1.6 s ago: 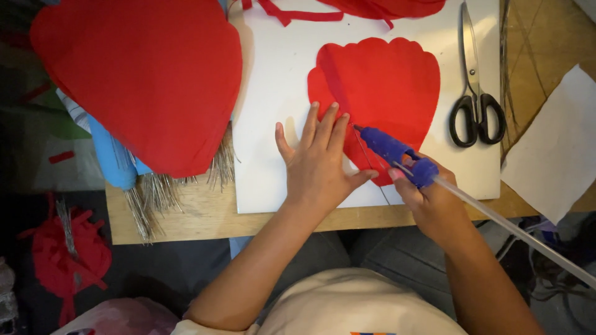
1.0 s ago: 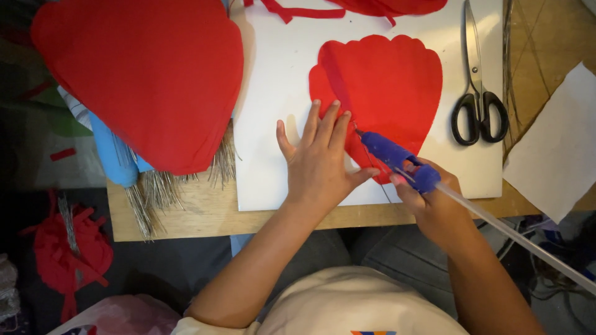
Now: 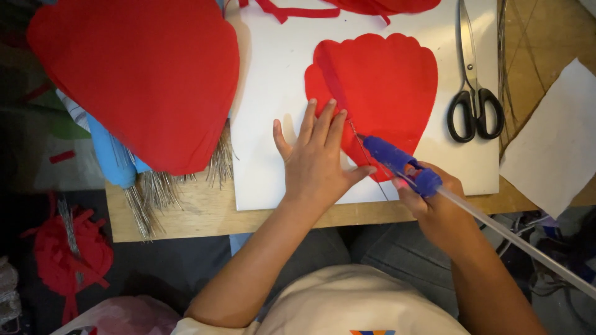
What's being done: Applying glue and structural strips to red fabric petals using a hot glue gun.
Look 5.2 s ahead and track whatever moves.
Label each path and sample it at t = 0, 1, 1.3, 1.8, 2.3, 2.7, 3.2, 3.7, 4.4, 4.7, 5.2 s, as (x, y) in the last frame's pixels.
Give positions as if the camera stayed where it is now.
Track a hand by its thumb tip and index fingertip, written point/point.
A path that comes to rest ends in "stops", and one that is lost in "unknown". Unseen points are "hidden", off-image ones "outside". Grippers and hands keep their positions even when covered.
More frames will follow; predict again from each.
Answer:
blue hot glue gun: (402, 164) (405, 170) (400, 186) outside (572, 167) stops
narrow red fabric strip: (332, 79) (332, 79) (332, 79) (332, 79) (332, 79) (333, 79) (339, 95) (340, 97) stops
left hand: (379, 167)/(341, 113) (378, 167)/(342, 114) (376, 167)/(343, 114) (378, 169)/(345, 116) (372, 175)/(338, 101) (372, 171)/(328, 101) (373, 170)/(345, 111) stops
right hand: (396, 181)/(403, 189) (400, 187)/(408, 194) (395, 207)/(416, 201) (583, 185)/outside (516, 144)/(524, 134) (340, 106)/(348, 94) (358, 140)/(359, 132) (368, 152)/(369, 156) (368, 153)/(377, 163) (368, 156)/(374, 162) (384, 172)/(367, 152)

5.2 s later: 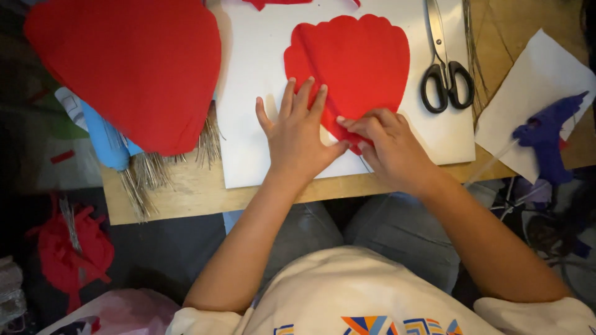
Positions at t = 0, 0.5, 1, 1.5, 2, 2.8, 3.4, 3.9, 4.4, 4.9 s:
left hand: (351, 140)/(324, 87) (339, 124)/(323, 91) (344, 130)/(321, 87) (341, 130)/(321, 87) (354, 132)/(327, 91) (338, 205)/(329, 182) (320, 176)/(323, 179) (309, 190)/(313, 168) (333, 90)/(318, 48) (336, 98)/(311, 44)
right hand: (363, 140)/(345, 121) (355, 167)/(349, 138) (364, 123)/(347, 100) (353, 121)/(333, 104) (392, 157)/(405, 123) (400, 234)/(387, 162) (359, 231)/(375, 176) (450, 139)/(448, 139) (318, 155)/(336, 96) (325, 171)/(345, 103)

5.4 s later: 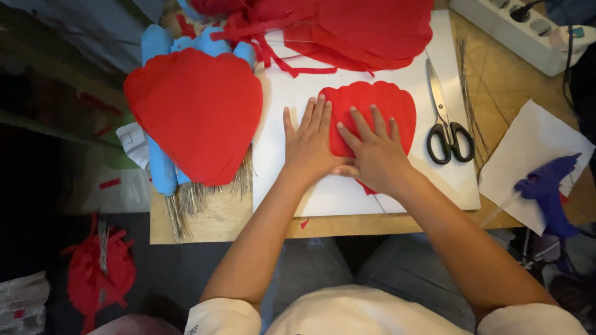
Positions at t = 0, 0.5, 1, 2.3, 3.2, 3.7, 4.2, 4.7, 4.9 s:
narrow red fabric strip: (337, 132) (337, 132) (337, 132) (339, 129) (338, 127) (337, 120) stops
left hand: (357, 158)/(329, 103) (363, 160)/(332, 104) (349, 181)/(351, 155) (349, 183)/(351, 153) (349, 183)/(352, 153) (348, 183)/(351, 153) (349, 181)/(350, 152) (365, 181)/(353, 151) (373, 186)/(355, 151)
right hand: (333, 173)/(342, 129) (375, 211)/(376, 172) (365, 202)/(372, 182) (379, 161)/(378, 154) (381, 151)/(382, 149) (384, 159)/(386, 153) (433, 191)/(435, 201) (402, 232)/(399, 227) (461, 210)/(459, 208)

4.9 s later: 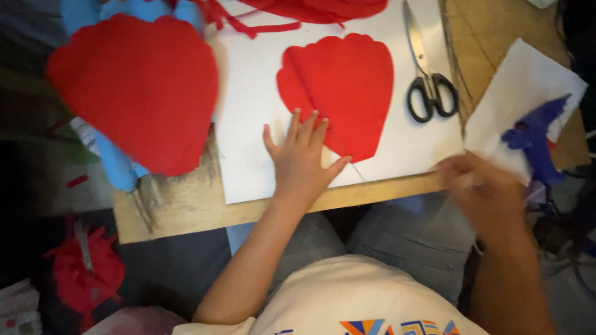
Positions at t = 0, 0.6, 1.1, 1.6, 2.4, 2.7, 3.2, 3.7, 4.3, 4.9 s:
blue hot glue gun: (534, 131) (533, 130) (532, 127) (527, 125) (538, 114) (590, 107) (472, 141) (391, 146) (388, 145) (381, 146)
white paper sheet: (523, 108) (523, 108) (519, 104) (509, 109) stops
right hand: (443, 172)/(440, 171) (524, 156)/(555, 139) (521, 153)/(549, 138) (525, 152)/(546, 128) (524, 134)/(552, 120) (554, 130)/outside (462, 164)/(447, 153) (383, 162)/(387, 158) (382, 160)/(390, 159) (374, 160)/(387, 159)

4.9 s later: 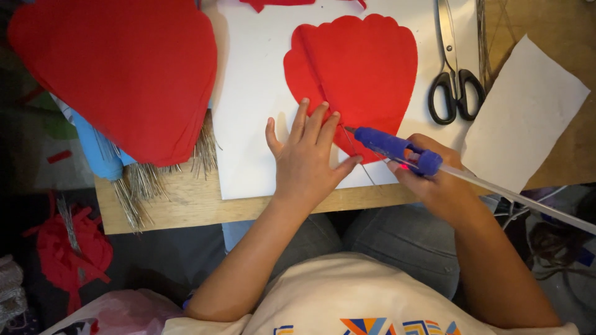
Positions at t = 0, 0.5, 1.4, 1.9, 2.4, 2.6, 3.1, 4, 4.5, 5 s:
blue hot glue gun: (398, 150) (392, 149) (398, 149) (395, 152) (391, 150) (392, 151) (395, 153) (398, 158) stops
right hand: (390, 166)/(403, 166) (385, 164)/(397, 165) (390, 165)/(407, 167) (388, 169)/(402, 168) (384, 165)/(396, 164) (385, 165)/(400, 167) (387, 167)/(404, 170) (392, 173)/(406, 174) (401, 182)/(406, 171) (401, 183)/(409, 173)

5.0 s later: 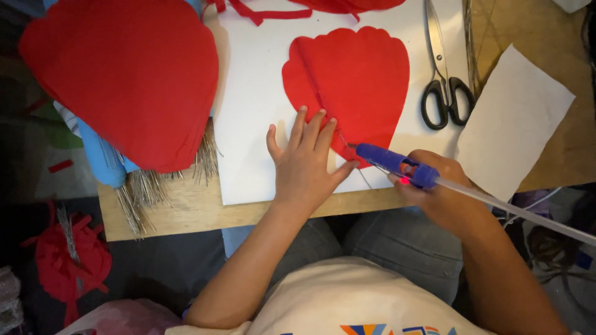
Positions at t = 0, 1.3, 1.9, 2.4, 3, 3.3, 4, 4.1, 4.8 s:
blue hot glue gun: (397, 165) (436, 168) (531, 135) (529, 140) stops
narrow red fabric strip: (311, 77) (311, 77) (311, 77) (311, 77) (311, 77) (315, 86) (313, 94) stops
left hand: (354, 162)/(333, 123) (361, 162)/(339, 121) (358, 160)/(339, 122) (355, 164)/(322, 104) (353, 167)/(318, 103) (354, 166)/(318, 104) (349, 163)/(328, 120) stops
right hand: (397, 186)/(405, 176) (429, 177)/(444, 157) (538, 164)/(548, 150) (362, 138)/(364, 120) (347, 113)/(350, 106) (339, 122)/(340, 106) (349, 151)/(350, 154) (349, 152)/(349, 153) (355, 167)/(353, 161)

